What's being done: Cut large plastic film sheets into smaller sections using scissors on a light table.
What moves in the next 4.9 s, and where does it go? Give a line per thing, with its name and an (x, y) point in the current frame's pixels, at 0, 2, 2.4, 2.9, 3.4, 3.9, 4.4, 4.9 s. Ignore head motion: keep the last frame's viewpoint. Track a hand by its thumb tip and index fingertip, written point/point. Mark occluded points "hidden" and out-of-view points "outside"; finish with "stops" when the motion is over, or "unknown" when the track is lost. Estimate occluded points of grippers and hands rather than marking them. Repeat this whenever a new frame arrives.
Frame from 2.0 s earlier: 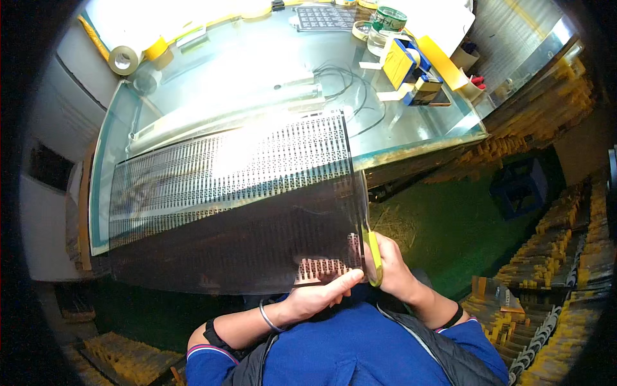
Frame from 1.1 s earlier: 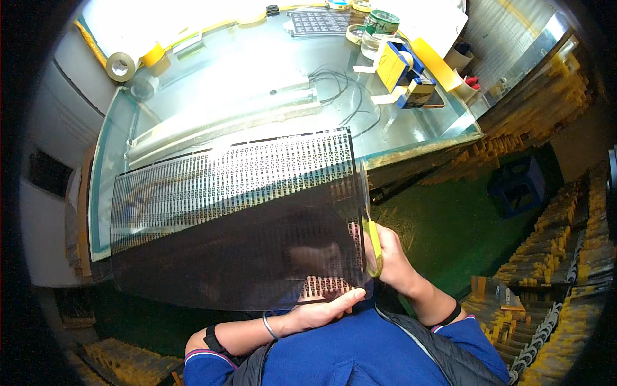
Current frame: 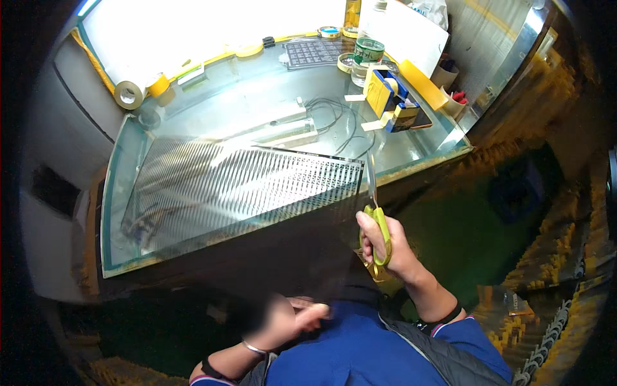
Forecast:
green-handled scissors: (376, 208) (352, 263) (365, 225) (302, 141) (374, 126) (365, 138) (372, 172) (296, 225)
black-patterned plastic film sheet: (241, 220) (221, 182) (185, 181) (227, 150) stops
black-patterned plastic film sheet: hidden hidden hidden (90, 246) (90, 246) (89, 245) (69, 246) (149, 196)
left hand: (324, 307)/(321, 317) (298, 257)/(302, 260) (144, 295)/(143, 290) (103, 240)/(102, 235) (148, 277)/(134, 272) (131, 286)/(132, 287) (119, 240)/(115, 227) (272, 270)/(272, 251)
right hand: (362, 216)/(364, 235) (351, 272)/(343, 292) (341, 236)/(353, 231) (308, 160)/(310, 130) (351, 127)/(343, 125) (345, 140)/(342, 145) (343, 166)/(341, 170) (281, 244)/(279, 248)

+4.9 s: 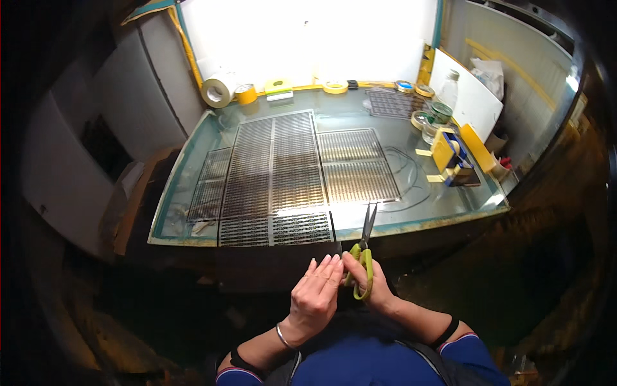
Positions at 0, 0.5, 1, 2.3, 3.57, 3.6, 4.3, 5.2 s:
green-handled scissors: (363, 246) (419, 237) (408, 243) (386, 272) (386, 291) (387, 291) (385, 291) (391, 286)
black-patterned plastic film sheet: (273, 183) (336, 198) (310, 193) (321, 210) (314, 211) (315, 211) (308, 215) (316, 223)
left hand: (334, 279)/(341, 262) (240, 247)/(256, 265) (261, 251)/(268, 249) (386, 250)/(383, 259) (372, 269)/(373, 270) (372, 270)/(373, 270) (371, 267)/(370, 272) (379, 289)/(375, 303)
right hand: (348, 259)/(343, 263) (403, 247)/(395, 252) (388, 262)/(389, 261) (375, 276)/(360, 276) (375, 301)/(378, 312) (375, 302)/(380, 312) (374, 300)/(380, 315) (380, 297)/(381, 308)

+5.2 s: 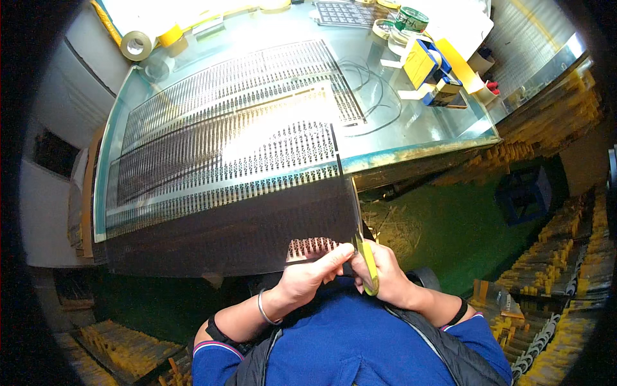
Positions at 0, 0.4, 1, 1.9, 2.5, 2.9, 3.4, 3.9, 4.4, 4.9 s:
green-handled scissors: (362, 237) (367, 234) (376, 227) (387, 202) (402, 177) (435, 168) (403, 149) (355, 184) (351, 225) (376, 208)
black-patterned plastic film sheet: (228, 183) (232, 192) (239, 202) (250, 210) (255, 210) (200, 196) (194, 190) (201, 145) (225, 152) (232, 143)
left hand: (346, 247)/(344, 264) (354, 260)/(355, 272) (364, 277)/(359, 289) (373, 291)/(372, 304) (373, 302)/(375, 311) (258, 296)/(250, 302) (276, 297)/(275, 302) (279, 224)/(293, 228) (332, 206)/(338, 218) (335, 221)/(338, 230)
right hand: (349, 254)/(353, 265) (357, 251)/(355, 254) (363, 244)/(358, 245) (373, 214)/(364, 215) (387, 191)/(384, 200) (429, 171)/(413, 195) (343, 167)/(363, 168) (325, 210)/(330, 211) (344, 234)/(318, 237) (375, 213)/(345, 232)

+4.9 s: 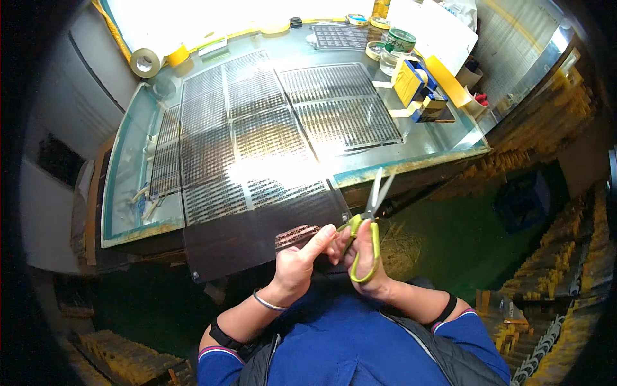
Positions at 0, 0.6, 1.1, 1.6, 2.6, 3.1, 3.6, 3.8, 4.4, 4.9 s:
green-handled scissors: (369, 218) (350, 234) (346, 242) (383, 218) (380, 168) (380, 175) (361, 234) (354, 237) stops
black-patterned plastic film sheet: (238, 159) (233, 168) (235, 163) (203, 146) (232, 163) (249, 165) (233, 168) (227, 170) stops
left hand: (330, 230)/(334, 239) (337, 218)/(338, 238) (324, 221)/(329, 244) (196, 233)/(196, 229) (298, 276)/(295, 274) (310, 194)/(319, 198) (325, 198)/(337, 204) (322, 197)/(334, 203) (322, 204)/(330, 207) (325, 206)/(331, 206)
right hand: (368, 223)/(341, 241) (340, 241)/(323, 253) (345, 255)/(326, 268) (367, 234)/(372, 233) (355, 187)/(357, 196) (369, 186)/(358, 195) (351, 248)/(352, 258) (344, 249)/(346, 260) (345, 250)/(350, 265) (346, 249)/(351, 266)

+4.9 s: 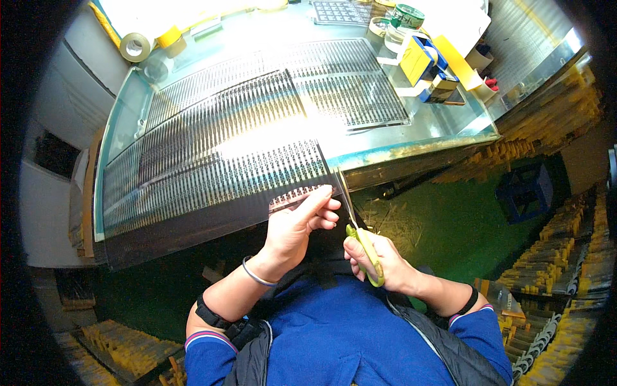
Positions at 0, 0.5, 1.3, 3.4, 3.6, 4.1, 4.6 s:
left hand: (324, 192)/(330, 192) (324, 191)/(331, 190) (325, 196)/(331, 196) (330, 207)/(335, 211) (331, 213)/(335, 215) (333, 219)/(338, 222) unknown

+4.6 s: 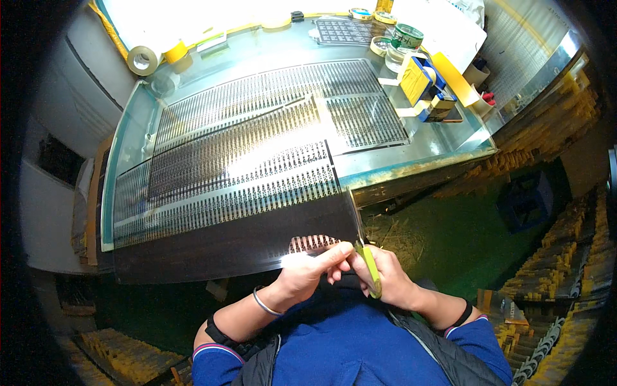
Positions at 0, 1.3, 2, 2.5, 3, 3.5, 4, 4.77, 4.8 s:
green-handled scissors: (362, 243) (370, 230) (374, 221) (381, 211) (388, 202) (395, 185) (358, 228) (351, 233) (351, 232)
black-patterned plastic film sheet: hidden (237, 210) (242, 218) (248, 222) (253, 224) (258, 222) (233, 167) (225, 185) (226, 185)
right hand: (351, 258)/(357, 271) (363, 244)/(361, 252) (365, 231)/(365, 245) (370, 221)/(367, 234) (377, 212)/(369, 219) (384, 193)/(380, 209) (342, 239)/(347, 253) (339, 241)/(326, 251) (336, 242)/(324, 253)

